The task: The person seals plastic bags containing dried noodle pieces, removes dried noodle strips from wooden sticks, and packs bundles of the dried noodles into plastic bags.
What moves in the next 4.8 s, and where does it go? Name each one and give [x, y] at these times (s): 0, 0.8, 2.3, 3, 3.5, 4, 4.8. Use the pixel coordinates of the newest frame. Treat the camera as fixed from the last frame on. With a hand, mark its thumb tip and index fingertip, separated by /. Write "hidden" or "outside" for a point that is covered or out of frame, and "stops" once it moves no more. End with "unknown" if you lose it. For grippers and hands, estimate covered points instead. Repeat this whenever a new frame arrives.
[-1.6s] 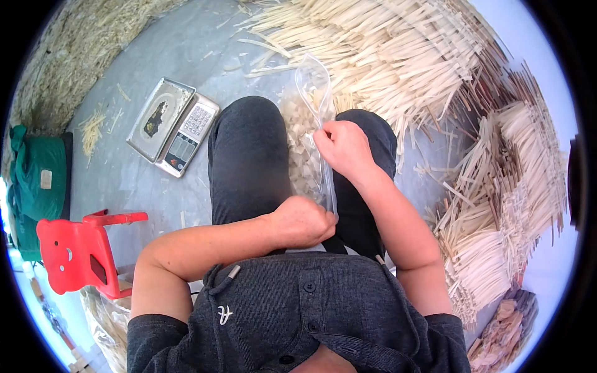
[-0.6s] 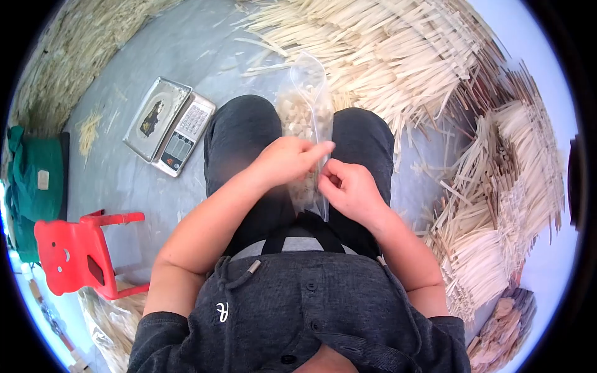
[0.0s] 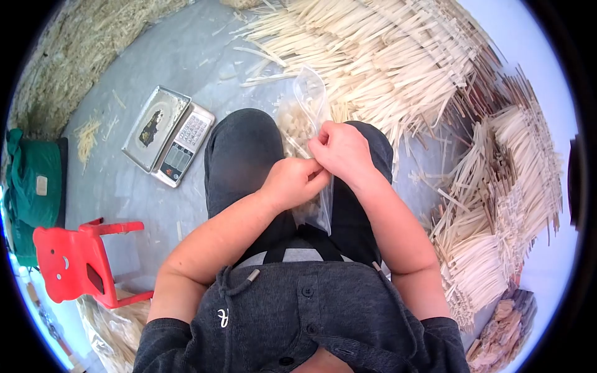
clear zip bag of dried noodles: [303, 138] [302, 142] [304, 137] [305, 135] [305, 133] [292, 133] [291, 132]
left hand: [327, 174]/[320, 174] [329, 180]/[317, 184] [329, 175]/[316, 179] [329, 178]/[316, 181] [314, 167]/[305, 173] [254, 120]/[240, 121] [261, 116]/[264, 111]
right hand: [316, 141]/[326, 144] [316, 111]/[322, 116] [317, 103]/[320, 109] [317, 52]/[317, 61] [315, 74]/[315, 81] [353, 95]/[350, 104] [291, 113]/[291, 108]

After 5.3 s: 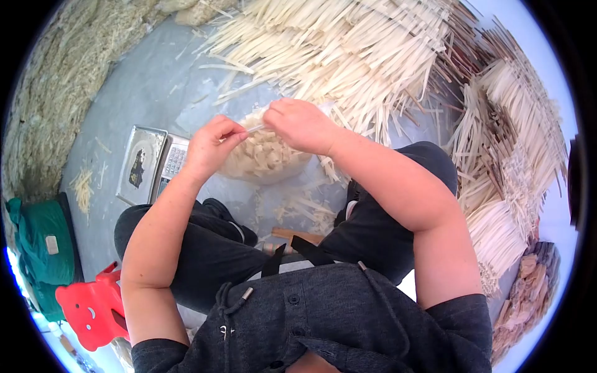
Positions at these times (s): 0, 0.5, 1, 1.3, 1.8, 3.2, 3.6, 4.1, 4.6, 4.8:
left hand: [243, 137]/[241, 134] [239, 138]/[237, 135] [238, 135]/[236, 131] [240, 136]/[238, 131] [272, 125]/[271, 121] [172, 143]/[171, 143] [248, 135]/[247, 130] [249, 133]/[250, 129] [244, 133]/[243, 128] [234, 137]/[235, 133]
right hand: [277, 129]/[274, 123] [326, 113]/[327, 109] [335, 100]/[337, 97] [288, 125]/[291, 122] [291, 122]/[293, 118] [297, 115]/[299, 113] [283, 125]/[283, 118] [273, 132]/[273, 128] [336, 120]/[335, 115] [337, 117]/[339, 115]

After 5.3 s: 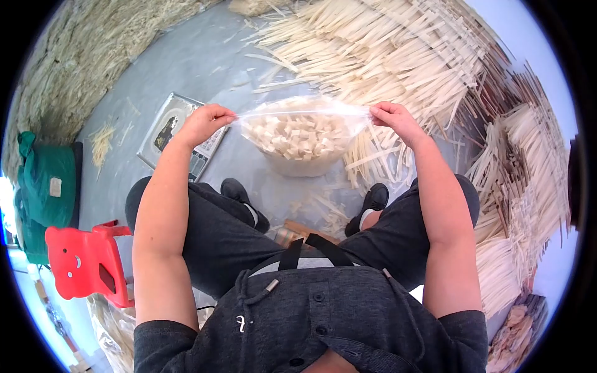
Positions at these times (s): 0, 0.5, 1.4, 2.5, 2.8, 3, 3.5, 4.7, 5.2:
clear zip bag of dried noodles: [302, 135] [303, 133] [299, 123] [304, 133] [307, 130] [309, 126] [308, 123] [301, 123] [298, 119]
left hand: [230, 120]/[232, 117] [234, 118]/[234, 122] [218, 87]/[221, 89] [304, 106]/[304, 101] [303, 102]/[301, 98] [302, 101]/[300, 100] [296, 101]/[294, 98] [242, 98]/[238, 102] [229, 81]/[228, 89]
right hand: [372, 110]/[370, 115] [377, 101]/[374, 105] [377, 84]/[374, 89] [313, 105]/[314, 100] [320, 104]/[322, 100] [346, 102]/[348, 98] [394, 106]/[396, 106] [362, 96]/[363, 97] [360, 86]/[361, 90]

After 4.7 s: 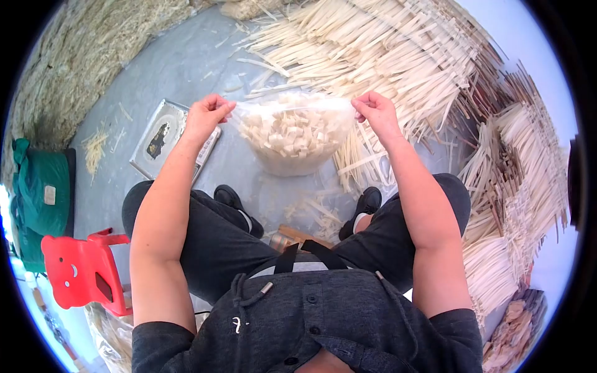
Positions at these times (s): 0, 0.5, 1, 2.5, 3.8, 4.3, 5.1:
clear zip bag of dried noodles: [293, 131] [290, 126] [291, 130] [286, 148] [125, 368] [119, 362] hidden
left hand: [233, 106]/[230, 110] [220, 89]/[219, 97] [229, 108]/[229, 120] [272, 145]/[266, 150] outside outside [128, 78]/[139, 59]
right hand: [354, 102]/[355, 104] [352, 93]/[353, 96] [352, 101]/[351, 106] [320, 149]/[302, 157] [106, 226]/[102, 205] [221, 118]/[216, 113] [455, 174]/[445, 173]

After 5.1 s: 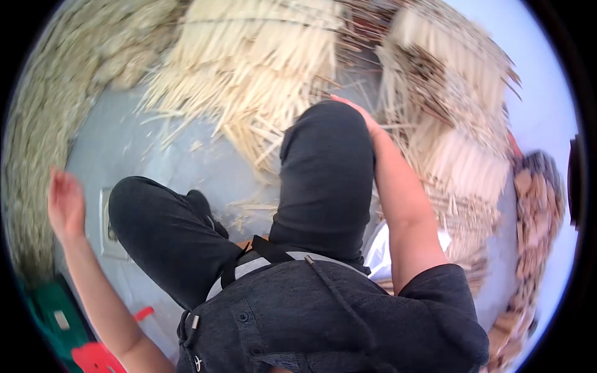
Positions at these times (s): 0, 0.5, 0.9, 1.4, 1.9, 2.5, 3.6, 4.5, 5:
long wooden stick: hidden [468, 130] [468, 130] [478, 134] [468, 140] [429, 130] [416, 126] [204, 101] [204, 107]
bunch of flat dried noodle strips: hidden [470, 162] [470, 162] [475, 160] [457, 162] [421, 148] [403, 144] [213, 120] [216, 128]
left hand: [54, 182]/[55, 166] [205, 86]/[211, 80] [276, 86]/[277, 83] [377, 86]/[377, 86] [408, 145]/[408, 138] [325, 118]/[327, 114] [276, 98]/[285, 94] [130, 155]/[133, 147] [144, 158]/[147, 151]
right hand: [334, 99]/[325, 105] [388, 125]/[374, 131] [423, 117]/[417, 114] [441, 121]/[441, 122] [378, 130]/[379, 122] [439, 137]/[450, 124] [486, 157]/[483, 160] [303, 73]/[300, 77] [301, 80]/[297, 84]

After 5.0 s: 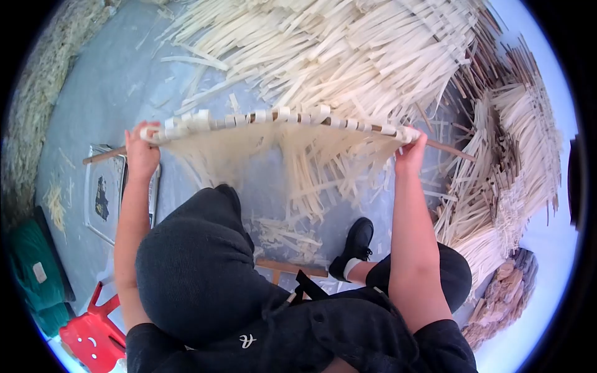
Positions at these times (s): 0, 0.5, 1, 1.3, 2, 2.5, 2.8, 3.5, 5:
long wooden stick: [280, 116] [287, 102] [282, 108] [294, 104] [305, 108] [309, 89] [300, 117] [331, 137] [363, 152]
bunch of flat dried noodle strips: [280, 138] [279, 127] [291, 128] [294, 122] [305, 123] [310, 103] [298, 157] [311, 160] [286, 142]
left hand: [153, 144]/[160, 133] [146, 104]/[158, 100] [148, 110]/[165, 101] [165, 106]/[194, 96] [177, 105]/[202, 97] [179, 84]/[206, 78] [238, 117]/[243, 125] [287, 117]/[291, 108] [350, 152]/[352, 145]
right hand: [419, 129]/[408, 126] [422, 137]/[410, 129] [405, 131]/[392, 126] [422, 129]/[402, 114] [427, 129]/[410, 112] [459, 108]/[434, 88] [378, 120]/[362, 125] [389, 151]/[389, 150] [395, 179]/[398, 156]

